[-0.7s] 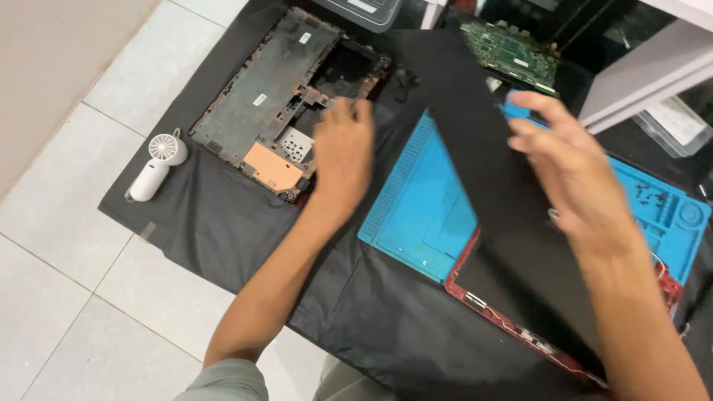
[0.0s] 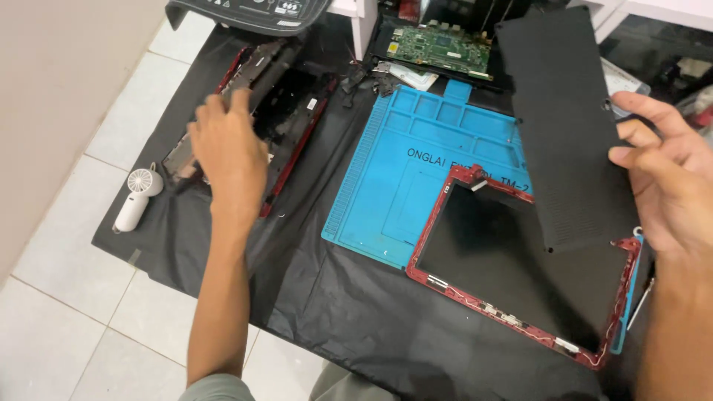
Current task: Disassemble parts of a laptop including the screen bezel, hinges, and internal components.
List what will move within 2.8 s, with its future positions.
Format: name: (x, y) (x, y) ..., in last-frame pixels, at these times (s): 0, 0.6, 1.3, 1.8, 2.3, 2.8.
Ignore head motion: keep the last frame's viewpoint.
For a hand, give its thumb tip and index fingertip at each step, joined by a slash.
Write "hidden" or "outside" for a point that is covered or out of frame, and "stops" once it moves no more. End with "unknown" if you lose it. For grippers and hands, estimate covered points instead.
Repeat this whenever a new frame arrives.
black laptop bottom case: (239, 98) (378, 120) (415, 106) (399, 135) (402, 143) (413, 133)
black flat access cover panel: (566, 128) (631, 116) (690, 90) (533, 75) (451, 104) (438, 104)
left hand: (240, 134)/(240, 89) (350, 37)/(391, 8) (429, 60)/(448, 24) (430, 91)/(423, 72) (425, 82)/(418, 67) (402, 23)/(425, 24)
right hand: (623, 159)/(620, 101) (693, 152)/(702, 113) (653, 149)/(685, 96) (592, 100)/(653, 67) (501, 124)/(514, 53) (497, 100)/(507, 77)

